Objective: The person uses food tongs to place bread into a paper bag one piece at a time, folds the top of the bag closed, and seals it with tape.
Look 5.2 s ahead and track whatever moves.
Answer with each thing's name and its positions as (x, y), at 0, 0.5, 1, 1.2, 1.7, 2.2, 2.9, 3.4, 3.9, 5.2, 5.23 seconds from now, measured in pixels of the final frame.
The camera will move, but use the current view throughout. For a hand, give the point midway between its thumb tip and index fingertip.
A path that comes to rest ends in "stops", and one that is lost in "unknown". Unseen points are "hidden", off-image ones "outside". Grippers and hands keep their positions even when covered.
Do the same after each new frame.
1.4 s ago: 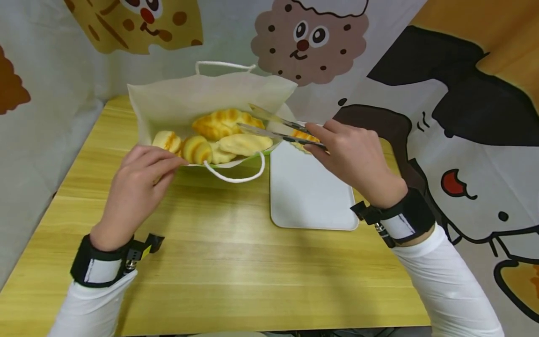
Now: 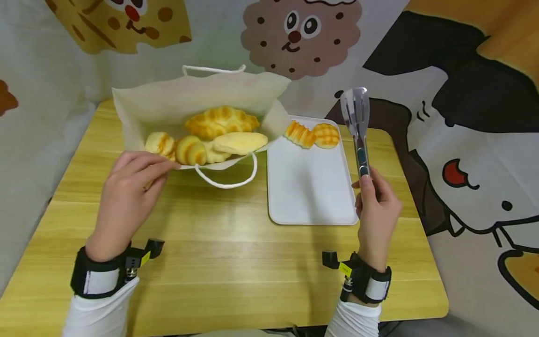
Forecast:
metal food tongs: (360, 142) (332, 163) (325, 168) (321, 164) (321, 160) (316, 155) (315, 154) (324, 163) (337, 170) (383, 151) (384, 151)
long ridged bread: (299, 135) (299, 135) (299, 135) (299, 135) (299, 135) (299, 135) (298, 128) (300, 136) (310, 143) (353, 107) (355, 106)
right hand: (369, 171) (340, 181) (333, 182) (331, 178) (329, 174) (325, 169) (321, 167) (330, 179) (345, 189) (390, 177) (392, 177)

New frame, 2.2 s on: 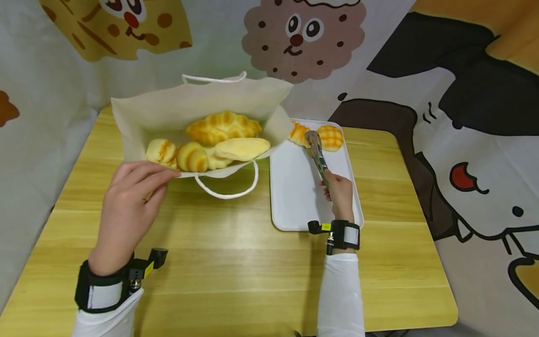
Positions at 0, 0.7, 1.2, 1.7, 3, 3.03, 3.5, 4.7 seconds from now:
metal food tongs: (319, 159) (319, 158) (327, 167) (340, 175) (388, 157) (390, 157) (414, 148) (355, 147)
long ridged bread: (299, 134) (301, 132) (303, 141) (313, 147) (358, 112) (360, 112) (385, 82) (286, 95)
right hand: (328, 173) (324, 171) (334, 184) (349, 194) (396, 184) (397, 184) (417, 181) (381, 184)

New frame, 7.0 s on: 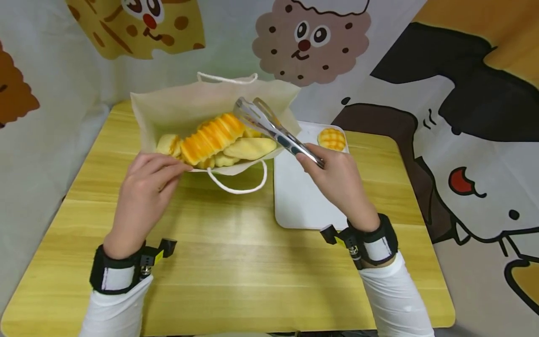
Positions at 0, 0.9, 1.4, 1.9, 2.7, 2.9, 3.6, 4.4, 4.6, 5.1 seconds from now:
metal food tongs: (280, 134) (338, 138) (369, 148) (364, 154) (353, 168) (355, 167) (350, 160) (353, 163) (356, 163) (371, 162)
round crosshatched bun: (332, 140) (332, 140) (332, 140) (332, 140) (332, 140) (332, 140) (332, 140) (332, 136) (335, 135) (349, 128)
right hand: (301, 151) (361, 163) (386, 170) (378, 175) (366, 185) (366, 183) (360, 175) (362, 177) (366, 179) (381, 181)

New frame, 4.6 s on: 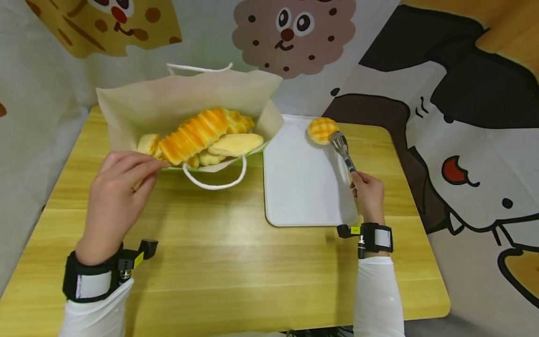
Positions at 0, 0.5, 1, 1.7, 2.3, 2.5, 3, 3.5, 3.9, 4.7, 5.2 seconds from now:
metal food tongs: (346, 157) (361, 156) (384, 144) (328, 147) (286, 144) (282, 140) (281, 140) (280, 135) (303, 133) (265, 193) (248, 202)
green paper bag: (190, 121) (191, 123) (189, 125) (189, 128) (188, 128) (188, 129) (189, 125) (187, 124) (192, 117) (193, 110) (192, 109)
round crosshatched bun: (323, 130) (334, 123) (345, 95) (241, 113) (203, 130) (200, 130) (202, 132) (208, 102) stops
left hand: (162, 168) (162, 170) (162, 171) (161, 174) (160, 176) (160, 178) (160, 176) (159, 168) (154, 149) (148, 117) (149, 113)
right hand: (357, 173) (372, 175) (397, 175) (360, 178) (316, 163) (310, 156) (306, 158) (307, 154) (330, 161) (284, 209) (268, 218)

